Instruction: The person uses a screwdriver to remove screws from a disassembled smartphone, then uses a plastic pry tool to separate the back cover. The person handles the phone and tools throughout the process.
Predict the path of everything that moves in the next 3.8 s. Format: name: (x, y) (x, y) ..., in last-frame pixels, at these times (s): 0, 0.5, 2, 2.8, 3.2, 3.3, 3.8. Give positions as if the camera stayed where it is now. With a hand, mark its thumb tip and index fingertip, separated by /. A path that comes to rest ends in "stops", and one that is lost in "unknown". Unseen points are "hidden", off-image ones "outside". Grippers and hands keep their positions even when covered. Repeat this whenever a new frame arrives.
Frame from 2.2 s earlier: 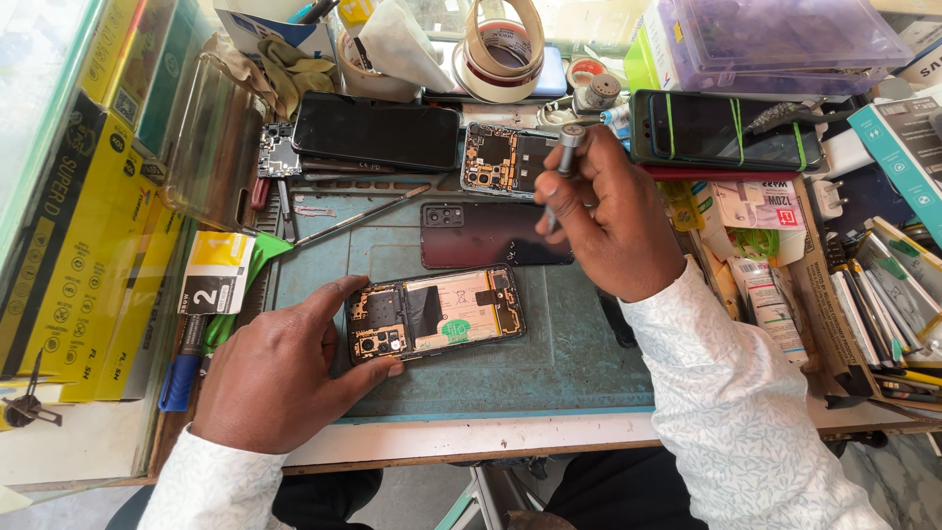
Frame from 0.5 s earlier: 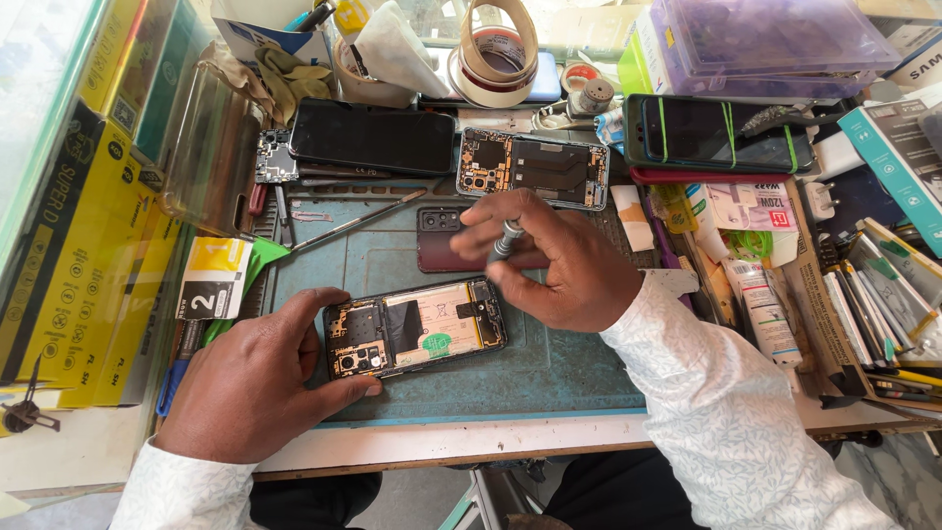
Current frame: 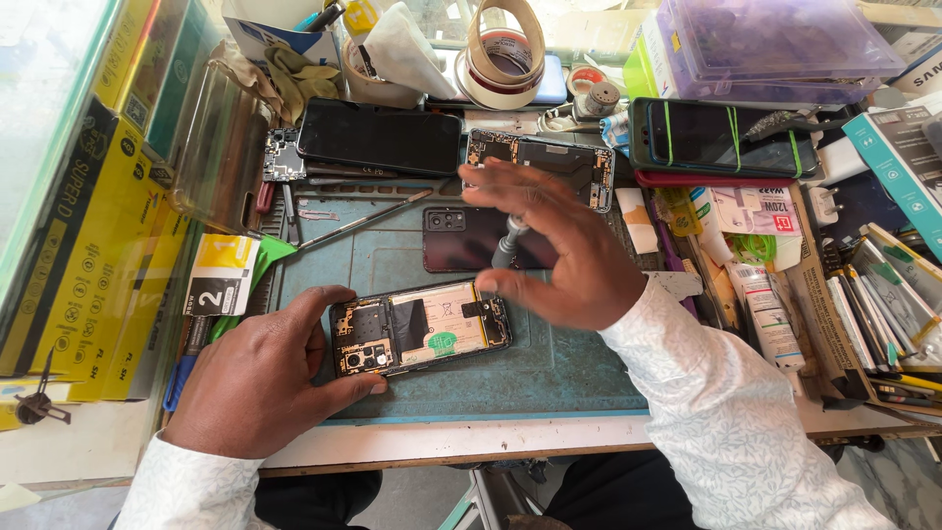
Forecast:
silver precision screwdriver: (506, 246) (511, 242) (501, 235) (555, 182) (556, 185) (559, 182) (508, 256)
right hand: (496, 269)/(467, 189) (523, 248)/(479, 179) (498, 263)/(473, 173) (536, 191)/(549, 173) (541, 181)/(549, 179) (543, 178)/(551, 175) (492, 280)/(497, 259)

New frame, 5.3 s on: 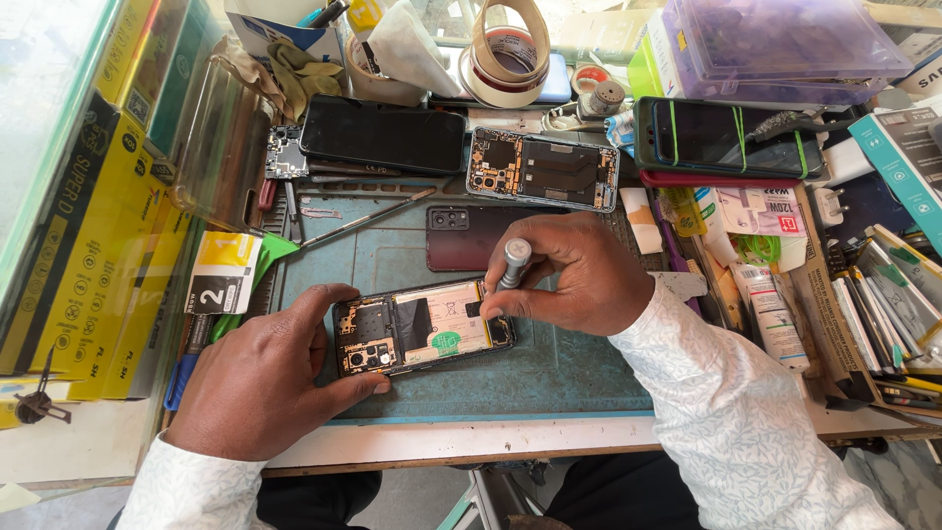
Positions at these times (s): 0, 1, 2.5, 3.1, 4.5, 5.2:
silver precision screwdriver: (509, 280) (500, 308) (510, 309) (507, 303) (509, 309) (498, 300)
right hand: (490, 308)/(502, 284) (485, 351)/(488, 318) (505, 339)/(455, 304) (538, 313)/(452, 268) (525, 327)/(461, 312) (501, 326)/(447, 231)

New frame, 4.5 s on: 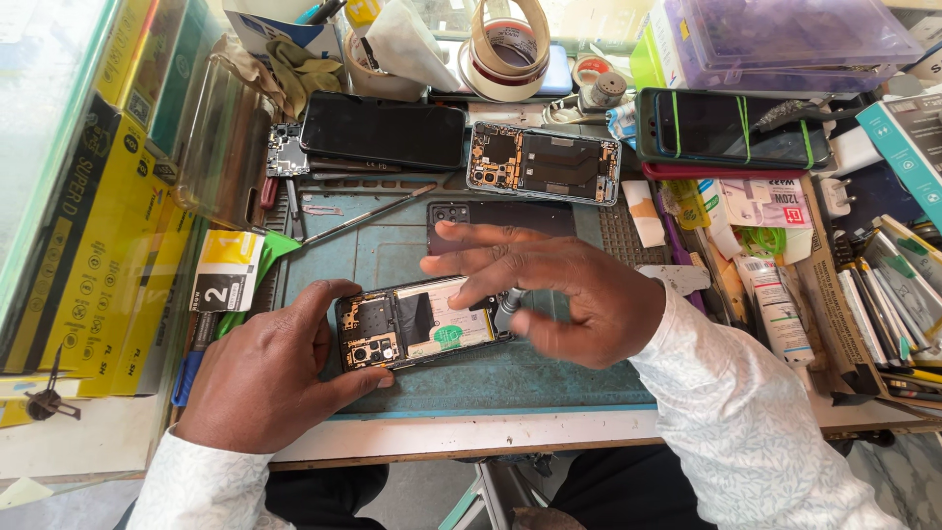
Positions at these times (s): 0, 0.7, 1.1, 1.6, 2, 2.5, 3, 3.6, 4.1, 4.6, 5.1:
silver precision screwdriver: (509, 305) (498, 296) (510, 288) (550, 192) (551, 187) (513, 284) (509, 297) (500, 305) (503, 293) (516, 299) (515, 280)
right hand: (525, 322)/(461, 308) (501, 322)/(447, 227) (520, 317)/(468, 262) (539, 200)/(542, 185) (541, 182)/(545, 178) (502, 314)/(501, 291) (496, 338)/(501, 300) (501, 336)/(483, 309) (507, 323)/(464, 278) (493, 335)/(457, 288) (491, 316)/(454, 245)

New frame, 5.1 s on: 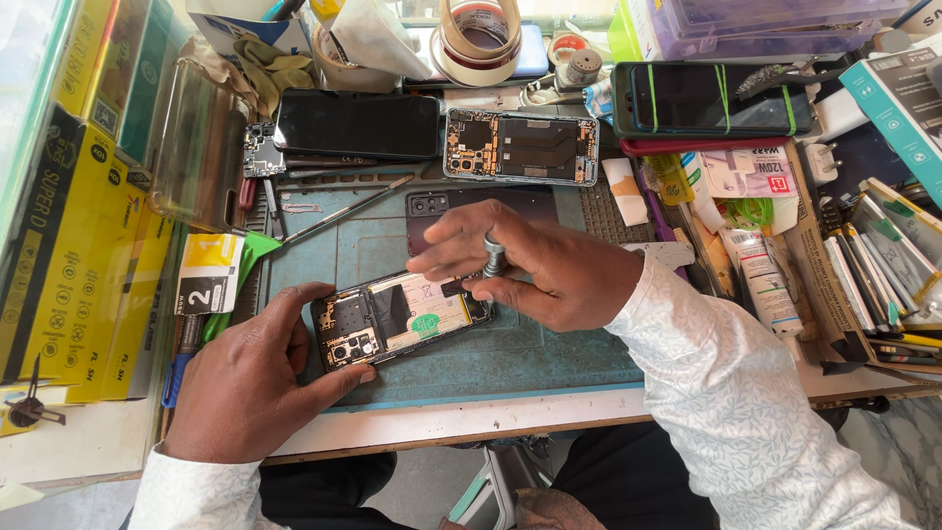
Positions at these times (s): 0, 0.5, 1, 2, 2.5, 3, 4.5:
silver precision screwdriver: (492, 264) (488, 281) (482, 274) (486, 273) (489, 265) (488, 264) (521, 193)
right hand: (470, 301)/(427, 232) (477, 306)/(428, 233) (485, 304)/(422, 230) (509, 297)/(427, 258) (478, 306)/(427, 223) (489, 296)/(440, 209) (498, 222)/(508, 189)

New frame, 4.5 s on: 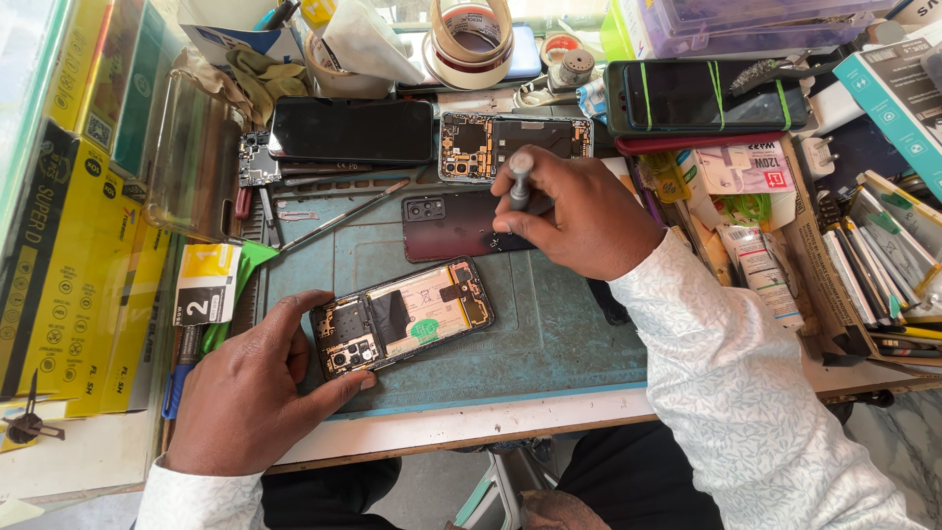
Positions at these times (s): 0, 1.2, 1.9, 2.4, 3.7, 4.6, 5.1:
silver precision screwdriver: (518, 193) (539, 160) (476, 244) (468, 260) (469, 266) (468, 257) (467, 255)
right hand: (496, 222)/(506, 189) (514, 167)/(529, 159) (461, 274)/(455, 250) (455, 293)/(457, 273) (459, 295)/(422, 243) (495, 256)/(422, 219) (489, 260)/(422, 216)

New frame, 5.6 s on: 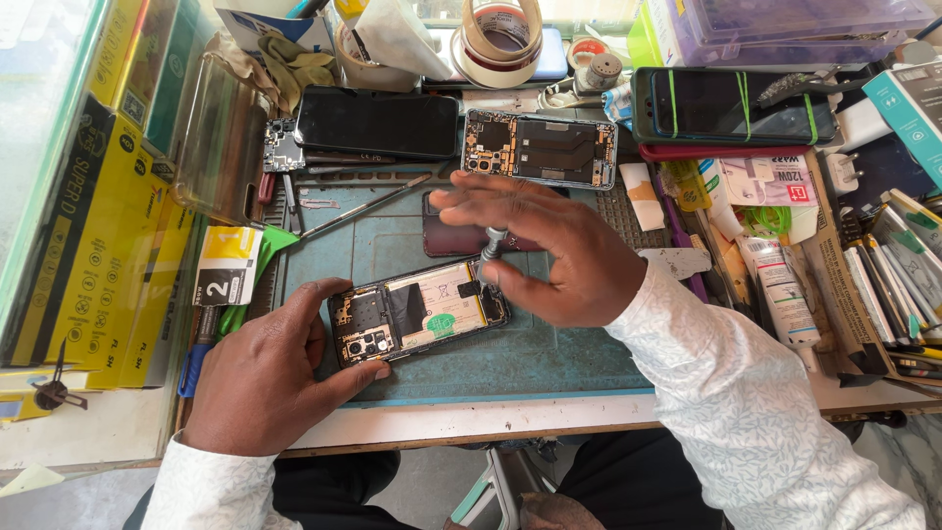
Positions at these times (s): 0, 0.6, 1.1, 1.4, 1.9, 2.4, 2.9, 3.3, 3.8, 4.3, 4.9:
right hand: (504, 265)/(445, 222) (520, 255)/(449, 216) (528, 249)/(450, 214) (507, 268)/(453, 217) (495, 267)/(447, 204) (503, 254)/(463, 180) (492, 266)/(449, 204) (474, 297)/(443, 234) (478, 287)/(440, 247) (502, 281)/(445, 241) (489, 293)/(452, 246)

